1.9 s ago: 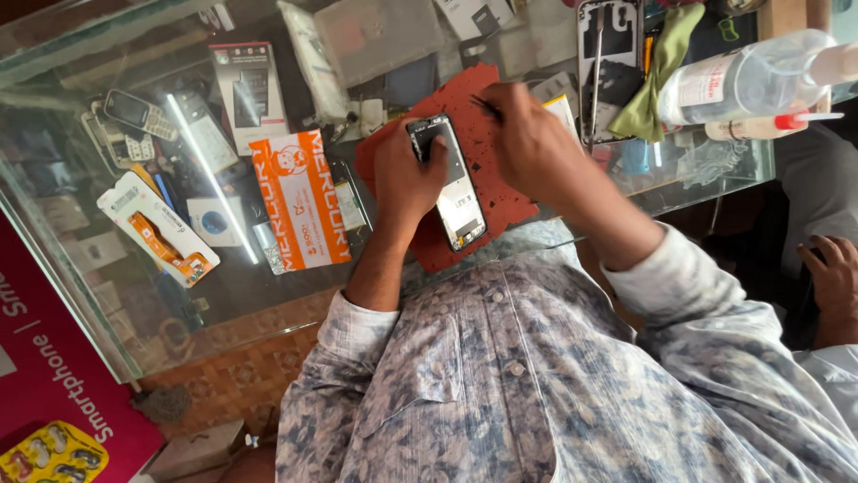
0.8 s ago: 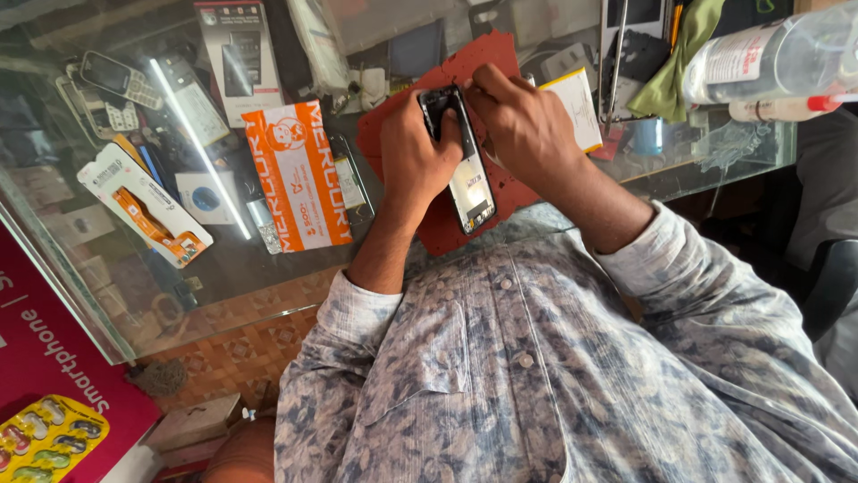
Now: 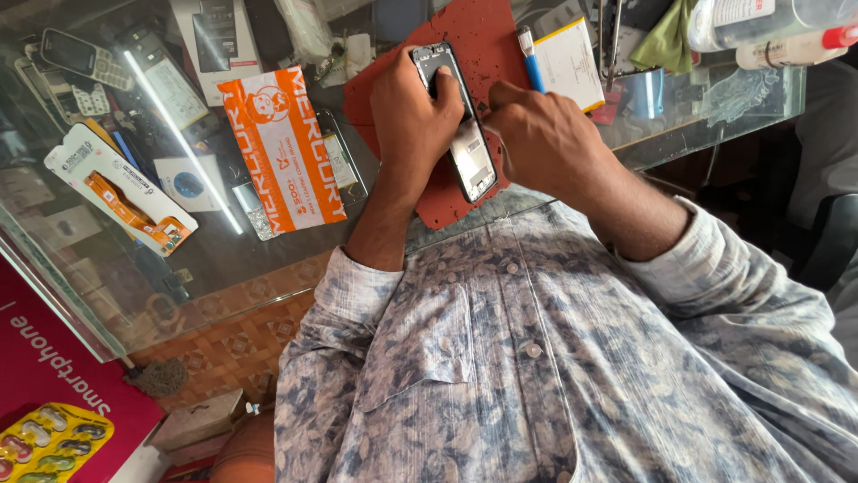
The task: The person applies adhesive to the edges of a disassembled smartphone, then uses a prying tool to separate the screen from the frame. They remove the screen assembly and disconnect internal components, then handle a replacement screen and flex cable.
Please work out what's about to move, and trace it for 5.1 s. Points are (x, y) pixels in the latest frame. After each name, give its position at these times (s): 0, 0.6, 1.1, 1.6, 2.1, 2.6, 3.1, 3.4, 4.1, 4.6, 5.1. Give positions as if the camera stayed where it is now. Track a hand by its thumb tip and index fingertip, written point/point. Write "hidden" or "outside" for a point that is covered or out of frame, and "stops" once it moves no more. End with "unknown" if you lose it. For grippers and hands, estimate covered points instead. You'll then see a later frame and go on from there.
dark metal tweezers: (489, 114) (531, 89) (458, 33) (491, 76) (520, 113) (546, 146) (493, 40) (491, 31) (491, 29) (552, 159) outside
right hand: (514, 131)/(491, 130) (541, 109)/(522, 98) (466, 70)/(457, 40) (471, 84)/(458, 41) (484, 95)/(488, 95) (531, 167)/(508, 146) (477, 80)/(457, 57) (475, 82)/(455, 50) (471, 71)/(472, 61) (545, 162)/(536, 166) (571, 5)/outside

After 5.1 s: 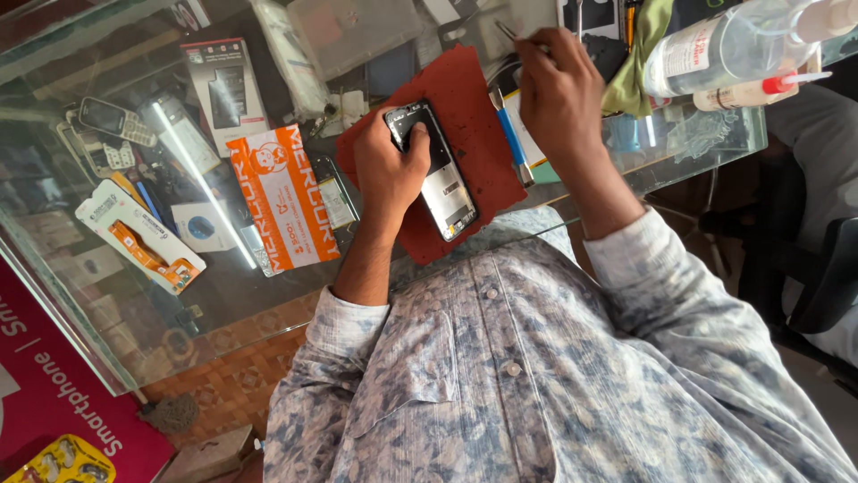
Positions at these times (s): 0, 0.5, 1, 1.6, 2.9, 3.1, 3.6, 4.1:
disassembled smartphone frame: (432, 170) (431, 170) (433, 173) (432, 168) (424, 150) (407, 153) (398, 179) (383, 189)
blue-handled blade scraper: (511, 136) (488, 121) (440, 104) (435, 103) (456, 258) (531, 168) (467, 185) (451, 177)
left hand: (420, 127)/(415, 118) (420, 125)/(413, 116) (422, 127)/(415, 118) (420, 124)/(415, 116) (403, 127)/(390, 105) (388, 144)/(360, 122) (386, 172)/(352, 160) (368, 187)/(336, 182)
right hand: (529, 67)/(517, 45) (483, 130)/(489, 110) (459, 115)/(456, 102) (461, 137)/(449, 117) (485, 249)/(476, 236) (525, 183)/(521, 158) (472, 200)/(458, 184) (472, 205)/(456, 181)

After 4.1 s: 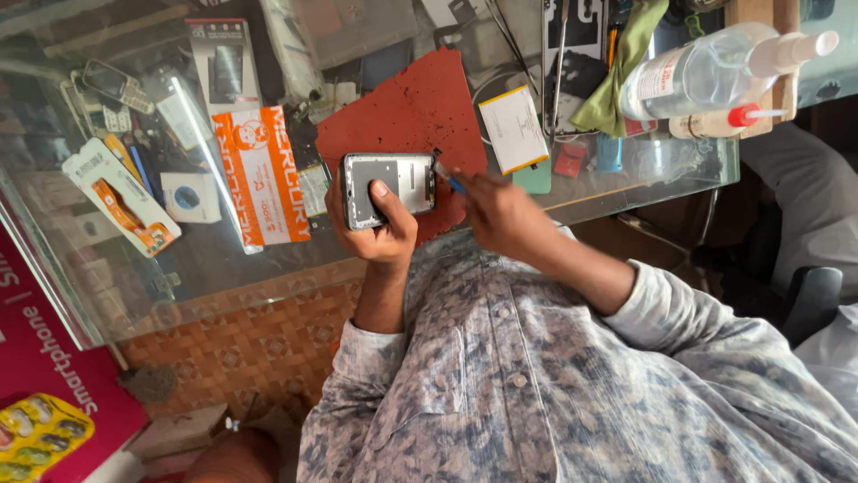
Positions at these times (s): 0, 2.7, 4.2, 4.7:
disassembled smartphone frame: (390, 188) (446, 174) (435, 165) (436, 166)
blue-handled blade scraper: (456, 184) (539, 47) stops
green toothbrush: hidden hidden (468, 161) (457, 127)
left hand: (376, 185)/(344, 176) (441, 130)/(430, 131) (430, 125)/(421, 121) (429, 123)/(419, 119)
right hand: (475, 213)/(461, 188) (586, 23)/(577, 11) (495, 199)/(468, 150) (479, 168)/(458, 117)

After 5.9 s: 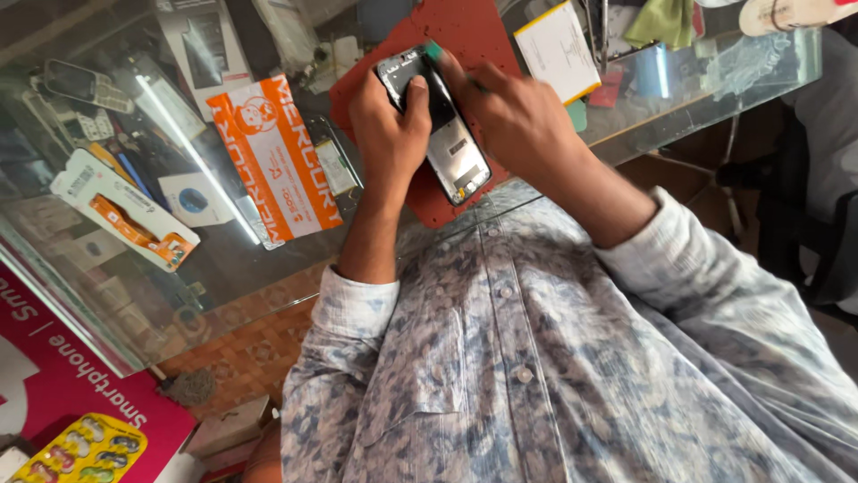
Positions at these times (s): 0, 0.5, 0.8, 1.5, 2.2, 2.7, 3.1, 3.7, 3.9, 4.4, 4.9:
disassembled smartphone frame: (434, 125) (420, 85) (428, 88) (451, 131) (452, 133) (454, 133) (424, 67) (423, 87) (438, 98) (448, 90) (462, 108)
green toothbrush: (448, 67) (503, 129) (511, 112) (437, 82) (471, 68) (469, 60) (564, 118) (546, 96) (537, 86) (523, 49) (484, 54)
left hand: (418, 75)/(406, 73) (396, 66)/(376, 47) (407, 76)/(378, 50) (441, 80)/(433, 78) (446, 82)/(437, 73) (445, 83)/(435, 79) (396, 67)/(369, 57) (401, 96)/(372, 103) (419, 115)/(375, 90) (470, 128)/(409, 90) (487, 143)/(423, 86)
right hand: (487, 118)/(448, 64) (541, 190)/(516, 129) (527, 187)/(504, 124) (478, 119)/(446, 56) (493, 116)/(476, 56) (489, 123)/(472, 61) (586, 178)/(572, 121) (563, 148)/(542, 89) (552, 140)/(531, 77) (530, 106)/(526, 25) (503, 117)/(487, 52)

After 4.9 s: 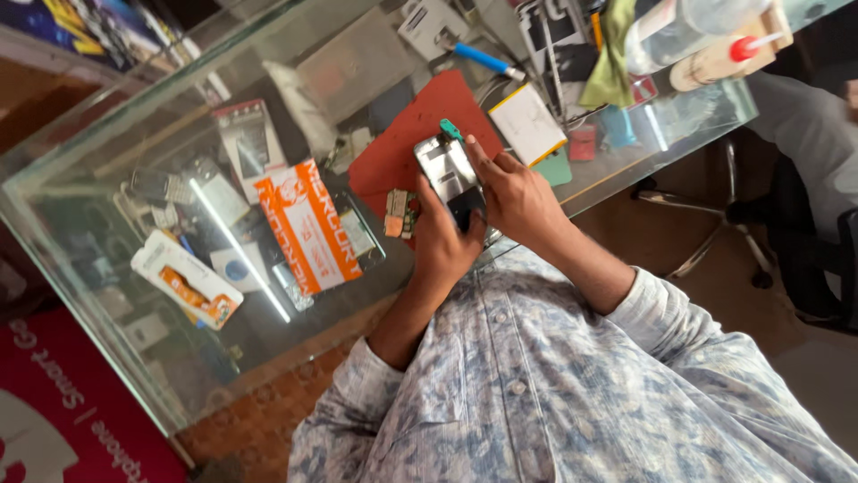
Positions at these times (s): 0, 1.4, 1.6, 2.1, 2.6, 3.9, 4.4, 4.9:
disassembled smartphone frame: (453, 185) (459, 184) (456, 185) (439, 180) (421, 180) (444, 198) (437, 207) (435, 212)
green toothbrush: (466, 145) (499, 154) (535, 211) (514, 151) (496, 141) (529, 126) hidden hidden
left hand: (476, 212)/(421, 171) (473, 209)/(422, 168) (473, 206)/(422, 166) (443, 199)/(431, 151) (421, 192)/(426, 158) (441, 207)/(448, 163) (430, 210)/(441, 160) (430, 212)/(447, 174)
right hand: (487, 191)/(468, 143) (505, 188)/(482, 137) (553, 231)/(511, 188) (520, 174)/(484, 134) (518, 172)/(475, 129) (543, 154)/(528, 109) unknown

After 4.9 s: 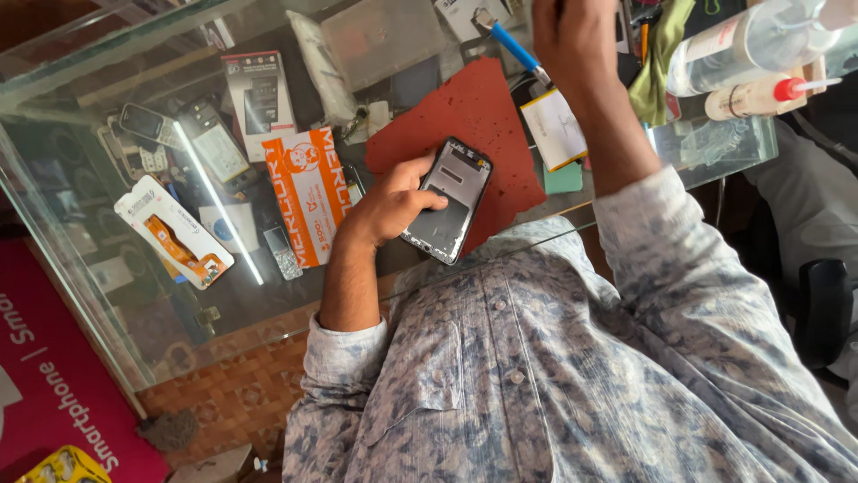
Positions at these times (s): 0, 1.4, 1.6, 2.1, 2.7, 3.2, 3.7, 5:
disassembled smartphone frame: (446, 200) (450, 197) (450, 195) (448, 199) (444, 181) (450, 176) (452, 172) (399, 200)
dark metal tweezers: hidden (495, 160) (494, 157) (494, 162) (521, 110) (503, 95) stops
green toothbrush: hidden (597, 127) (597, 127) (597, 127) (597, 127) (521, 123) (455, 147) (550, 171)
left hand: (442, 199)/(463, 162) (447, 196)/(445, 140) (448, 196)/(445, 139) (448, 199)/(451, 140) (446, 195)/(413, 128) (453, 194)/(410, 135) (456, 194)/(415, 133) (423, 226)/(395, 197)
right hand: outside/(548, 14) (518, 185)/(515, 172) (519, 185)/(514, 174) (513, 183)/(504, 162) (547, 139)/(544, 107) (531, 153)/(527, 125) (478, 169)/(468, 128) (545, 191)/(541, 151)

